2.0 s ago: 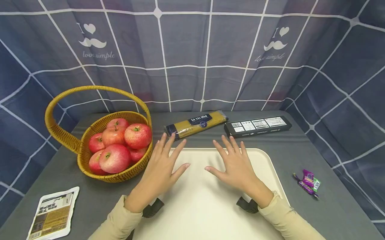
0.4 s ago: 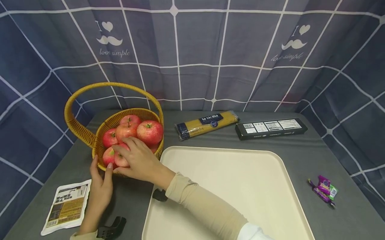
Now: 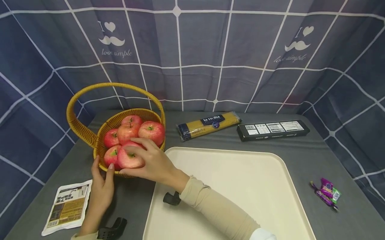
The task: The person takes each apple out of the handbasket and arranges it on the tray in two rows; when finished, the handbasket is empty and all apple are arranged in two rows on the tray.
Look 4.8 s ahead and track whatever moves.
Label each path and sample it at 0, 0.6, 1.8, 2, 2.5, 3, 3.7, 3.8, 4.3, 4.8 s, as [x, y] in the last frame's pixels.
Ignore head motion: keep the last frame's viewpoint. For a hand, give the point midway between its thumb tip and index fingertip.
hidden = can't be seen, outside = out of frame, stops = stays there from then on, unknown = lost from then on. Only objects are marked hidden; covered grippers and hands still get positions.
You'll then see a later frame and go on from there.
red apple: [131, 156] [172, 154] [169, 160] stops
red apple: [152, 133] [152, 133] [151, 134] [155, 135] [201, 148] [207, 160] stops
red apple: [128, 133] [128, 133] [128, 133] [128, 133] [128, 133] [128, 133] [128, 133] [128, 133] [127, 134] [171, 136]
right hand: [119, 163] [161, 156] [140, 134] [147, 135] [195, 150] [201, 164] [157, 143] [142, 140] [117, 131] [164, 137]

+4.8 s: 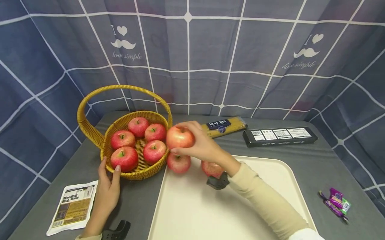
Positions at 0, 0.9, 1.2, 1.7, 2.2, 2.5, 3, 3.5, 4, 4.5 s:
red apple: [180, 138] [246, 166] stops
red apple: [155, 152] [155, 152] [155, 152] [153, 152] [156, 144] [199, 140] [283, 162] [285, 171] stops
right hand: [172, 139] [236, 161] [187, 151] [139, 150] [147, 144] [189, 141] [273, 159] [266, 157] [158, 161] [112, 159]

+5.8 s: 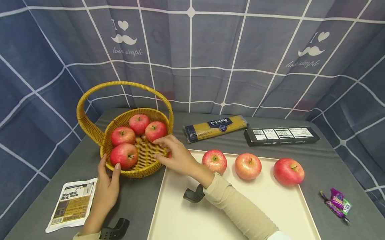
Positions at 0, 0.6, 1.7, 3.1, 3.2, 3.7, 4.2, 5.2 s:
red apple: [124, 156] [122, 157] [170, 179] [173, 212] stops
red apple: [156, 131] [156, 131] [156, 131] [153, 133] [153, 133] [150, 144] [220, 205] [218, 218]
right hand: [150, 150] [120, 156] [163, 180] unknown

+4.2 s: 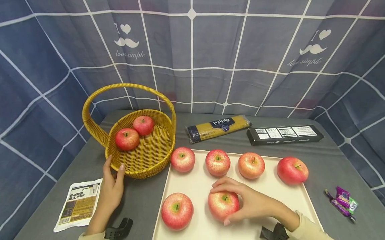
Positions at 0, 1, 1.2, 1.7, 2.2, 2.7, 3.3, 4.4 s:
red apple: [224, 204] [220, 216] stops
red apple: [127, 139] [127, 139] [127, 139] [127, 140] [126, 150] [142, 155] [260, 197] [268, 221]
right hand: [216, 209] [214, 194] [184, 171] [125, 132] [120, 145] [134, 154] [253, 198] [223, 163]

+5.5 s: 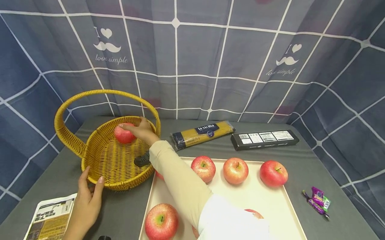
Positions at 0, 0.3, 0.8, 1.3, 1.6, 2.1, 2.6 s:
red apple: [125, 133] [123, 134] [110, 170] [143, 156] [200, 156] [296, 209] [295, 228]
right hand: [127, 121] [119, 127] [104, 165] [132, 160] [191, 161] [288, 209] [288, 230]

